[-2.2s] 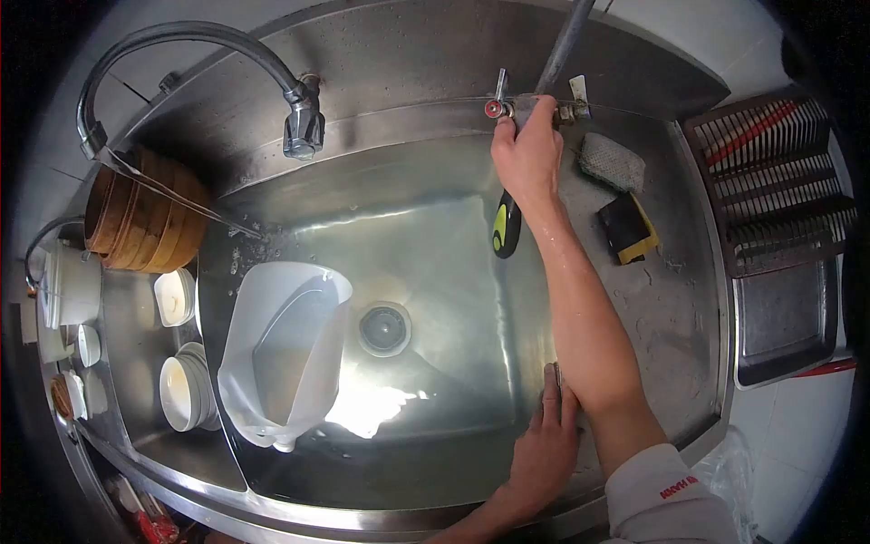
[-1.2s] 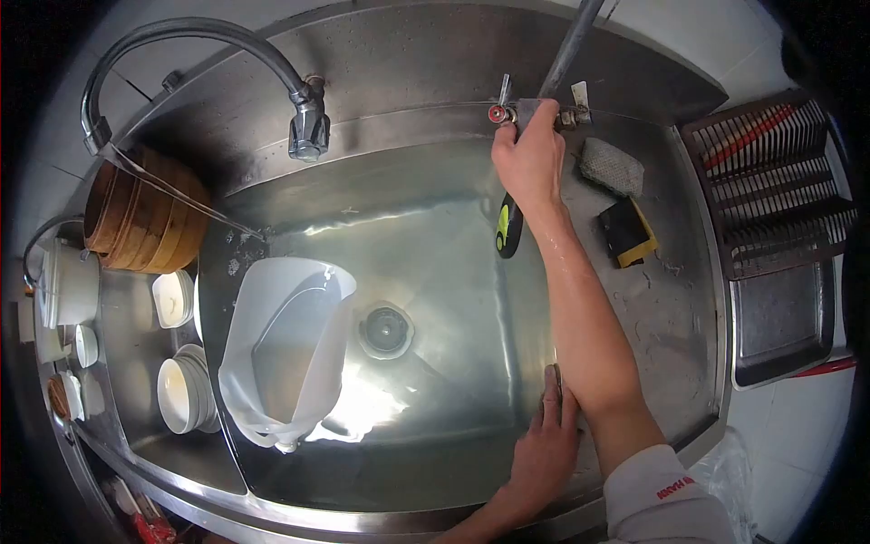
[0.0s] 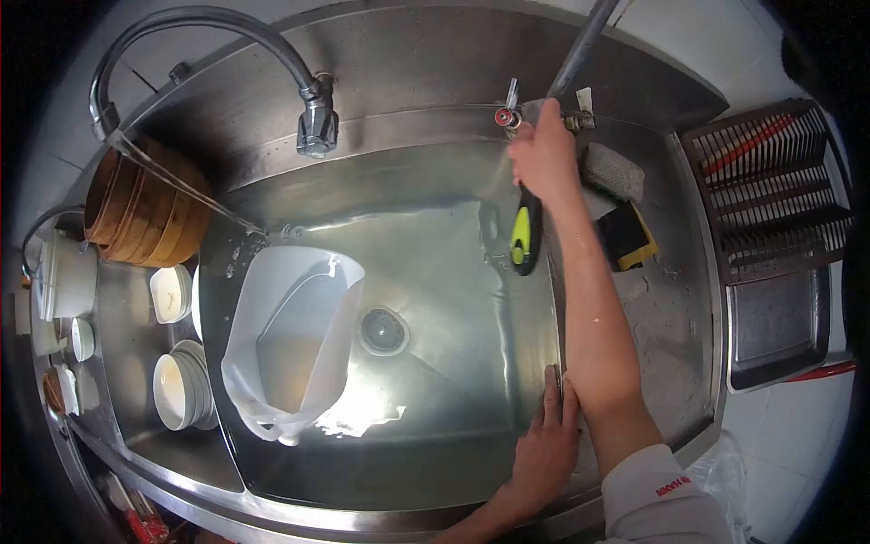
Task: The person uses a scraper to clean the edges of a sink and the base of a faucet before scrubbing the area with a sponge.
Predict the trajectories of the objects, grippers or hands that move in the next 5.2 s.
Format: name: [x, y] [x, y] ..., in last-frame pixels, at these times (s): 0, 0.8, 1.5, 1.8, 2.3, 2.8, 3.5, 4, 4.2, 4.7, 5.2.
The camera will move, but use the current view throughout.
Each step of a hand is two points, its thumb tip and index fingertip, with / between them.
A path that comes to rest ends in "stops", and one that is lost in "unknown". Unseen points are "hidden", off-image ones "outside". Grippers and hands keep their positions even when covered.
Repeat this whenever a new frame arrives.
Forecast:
scraper with black and green handle: [529, 208] [546, 199] [559, 197] [567, 182] [571, 216] [576, 215] [580, 218] [597, 208] [603, 224] [593, 214] [572, 205]
left hand: [574, 430]/[563, 379] [572, 428]/[563, 379] [573, 431]/[563, 374] [571, 431]/[565, 374] [571, 430]/[565, 373] [569, 428]/[564, 373] [569, 428]/[564, 373] [569, 431]/[563, 371] [568, 430]/[563, 370] [565, 427]/[564, 371] [556, 422]/[563, 370]
right hand: [522, 129]/[534, 123] [531, 130]/[532, 131] [521, 128]/[529, 128] [523, 124]/[522, 130] [538, 140]/[545, 135] [536, 137]/[543, 128] [535, 140]/[542, 128] [534, 123]/[537, 110] [560, 146]/[565, 133] [537, 134]/[542, 121] [525, 112]/[518, 87]

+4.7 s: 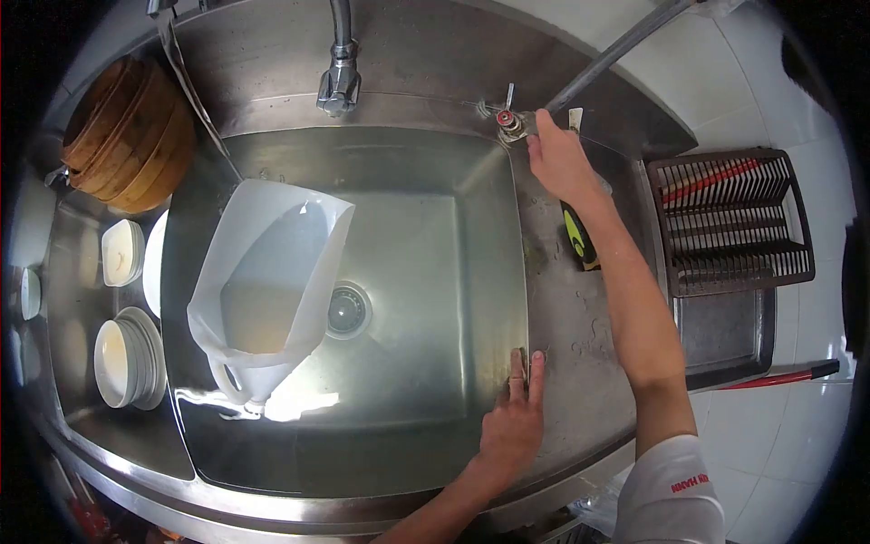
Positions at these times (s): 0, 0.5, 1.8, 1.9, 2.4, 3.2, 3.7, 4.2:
scraper with black and green handle: [570, 215] [556, 203] [509, 212] [505, 211] [503, 212] [510, 222] [500, 218] [484, 215]
left hand: [530, 410]/[532, 355] [523, 404]/[532, 353] [531, 411]/[531, 354] [531, 413]/[530, 356] [523, 411]/[531, 359] [526, 411]/[531, 360] [523, 420]/[527, 366] [521, 424]/[527, 373]
right hand: [532, 139]/[539, 129] [530, 117]/[529, 95] [509, 146]/[524, 130] [506, 145]/[523, 128] [507, 145]/[522, 134] [515, 147]/[523, 139] [505, 150]/[522, 140] [495, 147]/[516, 139]

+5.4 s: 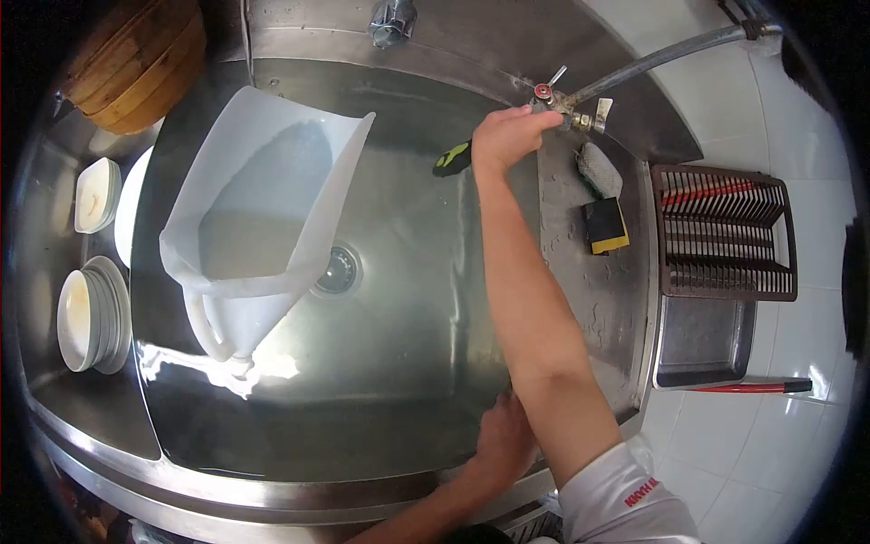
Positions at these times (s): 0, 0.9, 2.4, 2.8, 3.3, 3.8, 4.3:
scraper with black and green handle: [466, 152] [478, 149] [468, 123] [483, 144] [483, 143] [485, 142] [494, 165]
left hand: [528, 423]/[528, 399] [535, 423]/[532, 403] [541, 432]/[536, 425] [540, 433]/[537, 418] [544, 438]/[539, 427] [543, 440]/[538, 433] [534, 433]/[528, 408]
right hand: [523, 105]/[537, 110] [528, 104]/[508, 103] [510, 97]/[505, 88] [508, 103]/[509, 99] [510, 97]/[511, 98] [506, 93]/[499, 96] [483, 99]/[478, 102]

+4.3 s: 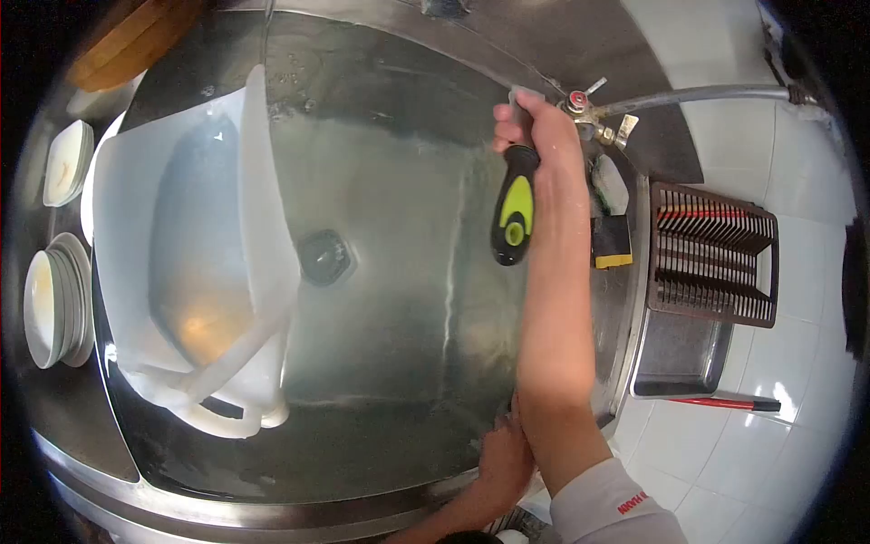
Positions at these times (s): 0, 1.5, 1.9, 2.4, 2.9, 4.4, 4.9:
scraper with black and green handle: [521, 167] [532, 185] [537, 185] [537, 185] [535, 184] [541, 186] [553, 198]
left hand: [528, 440]/[522, 415] [522, 425]/[516, 380] [522, 428]/[515, 382] stops
right hand: [520, 96]/[514, 98] [544, 129]/[539, 130] [544, 128]/[541, 132] [544, 129]/[546, 131] [545, 128]/[546, 131] [543, 129]/[546, 133] [564, 138]/[556, 137]

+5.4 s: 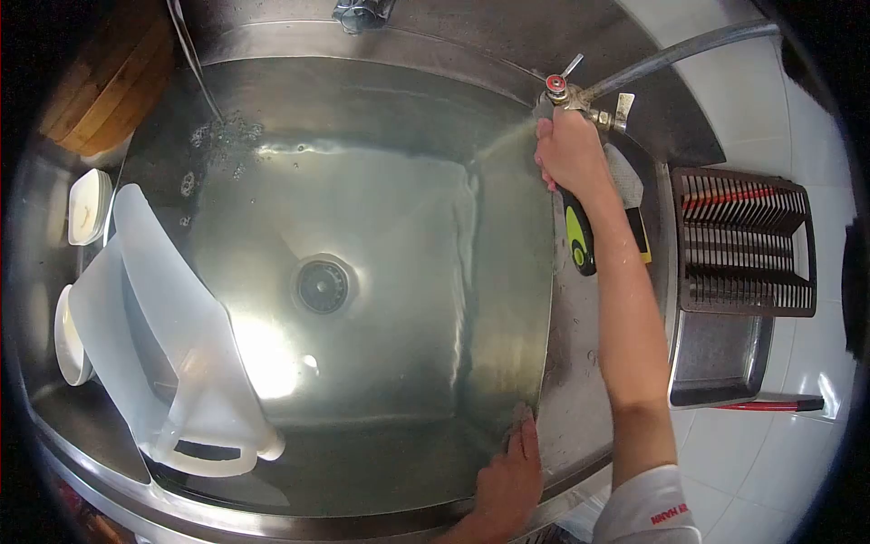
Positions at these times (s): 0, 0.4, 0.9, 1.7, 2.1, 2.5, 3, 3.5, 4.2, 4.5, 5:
scraper with black and green handle: [570, 201] [557, 199] [556, 198] [537, 194] [528, 188] [526, 180] [540, 184] [542, 195] [547, 191] [548, 193] [545, 197]
left hand: [528, 465]/[519, 416] [529, 463]/[520, 418] [530, 463]/[520, 416] [529, 465]/[519, 418] [525, 464]/[517, 419] [533, 466]/[519, 417] [540, 462]/[517, 412] [514, 381]/[498, 367] [573, 88]/[549, 88] [571, 76]/[544, 79] [575, 83]/[559, 83]
right hand: [540, 123]/[545, 139] [541, 127]/[543, 145] [540, 122]/[539, 145] [536, 124]/[527, 131] [536, 116]/[533, 120] [559, 117]/[561, 114] [577, 128]/[577, 125] [575, 139]/[575, 129] [584, 127]/[577, 124] stops

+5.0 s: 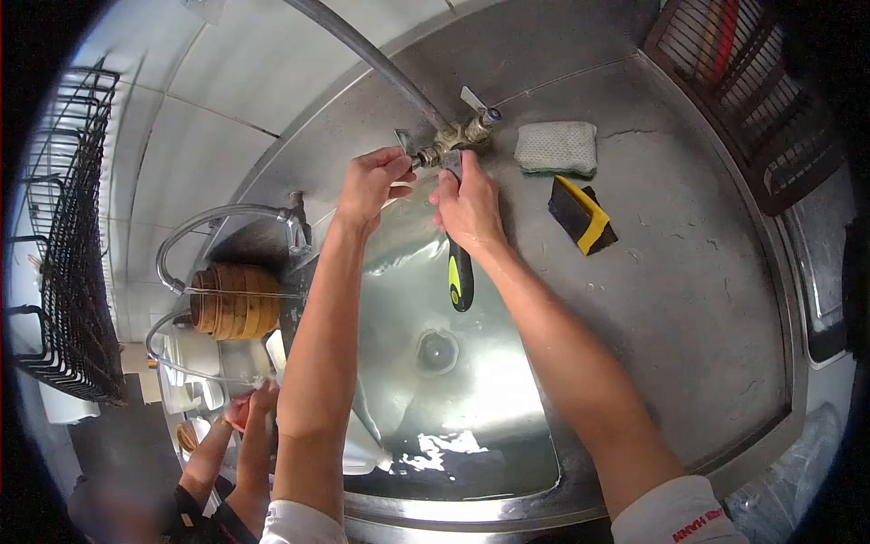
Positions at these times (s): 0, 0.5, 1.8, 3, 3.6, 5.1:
scraper with black and green handle: [457, 248] [451, 256] [435, 258] [447, 249] [442, 254] [442, 243]
right hand: [442, 174]/[449, 166] [435, 180]/[443, 164] [409, 176]/[421, 167] [417, 169]/[431, 155] [403, 166]/[436, 148] [404, 161]/[437, 151]

